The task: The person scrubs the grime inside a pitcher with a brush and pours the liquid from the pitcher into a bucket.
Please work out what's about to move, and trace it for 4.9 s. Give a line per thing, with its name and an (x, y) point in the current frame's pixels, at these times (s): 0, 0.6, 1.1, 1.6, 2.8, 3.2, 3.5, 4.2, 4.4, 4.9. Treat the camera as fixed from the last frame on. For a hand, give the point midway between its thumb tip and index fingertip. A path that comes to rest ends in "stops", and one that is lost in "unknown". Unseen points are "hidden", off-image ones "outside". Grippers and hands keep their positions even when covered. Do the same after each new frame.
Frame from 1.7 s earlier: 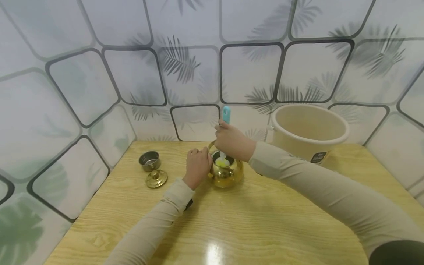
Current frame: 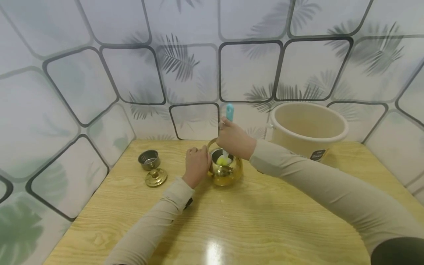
yellow sponge brush with blue handle: (227, 136) (226, 135) (228, 136) (233, 137) (232, 131) (247, 127) (259, 133) (272, 150) (275, 153) (281, 156)
right hand: (227, 140) (225, 141) (230, 137) (236, 142) (234, 130) (246, 130) (258, 135) (269, 150) (274, 153) (284, 157)

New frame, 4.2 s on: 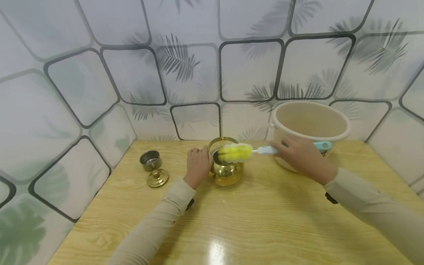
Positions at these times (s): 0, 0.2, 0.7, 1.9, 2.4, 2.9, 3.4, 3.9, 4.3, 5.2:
gold metal teapot: (227, 169) (227, 169) (227, 169) (227, 169) (227, 169) (227, 169) (224, 166) (224, 166) (224, 166) (242, 96)
yellow sponge brush with blue handle: (274, 150) (276, 153) (283, 156) (278, 169) (277, 173) stops
left hand: (208, 154) (208, 154) (208, 154) (208, 154) (208, 154) (211, 159) (212, 166) (213, 164) (213, 166) (227, 104)
right hand: (270, 150) (275, 153) (286, 157) (280, 172) (279, 177) (262, 161) (236, 163) (234, 164) (233, 166) (254, 97)

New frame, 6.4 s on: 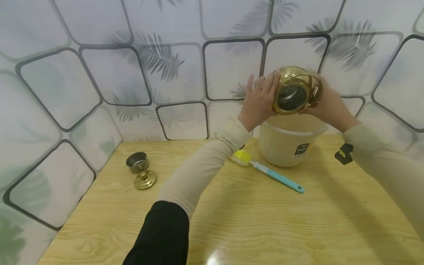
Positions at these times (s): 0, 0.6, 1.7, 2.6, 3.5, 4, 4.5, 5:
gold metal teapot: (295, 90) (297, 85) (301, 83) (306, 74) (308, 74) (309, 73) stops
left hand: (278, 95) (283, 89) (284, 85) (287, 74) (286, 74) (287, 74) (290, 73) (291, 73)
right hand: (303, 93) (309, 91) (312, 95) (318, 85) (316, 87) (318, 87) (319, 86) (323, 83)

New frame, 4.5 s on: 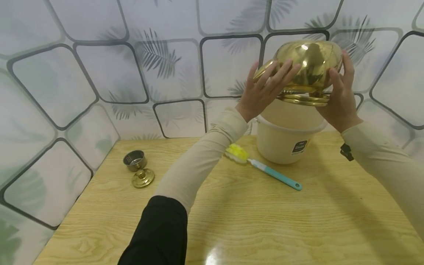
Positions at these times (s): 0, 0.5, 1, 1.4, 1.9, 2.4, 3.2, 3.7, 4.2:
gold metal teapot: (309, 69) (310, 68) (311, 69) (304, 72) (290, 91) (254, 106) (209, 154) (204, 163) hidden
left hand: (288, 70) (289, 70) (289, 70) (284, 73) (277, 90) (242, 104) (200, 151) (193, 159) unknown
right hand: (318, 83) (321, 80) (321, 79) (315, 83) (300, 91) (266, 98) (218, 141) (213, 150) unknown

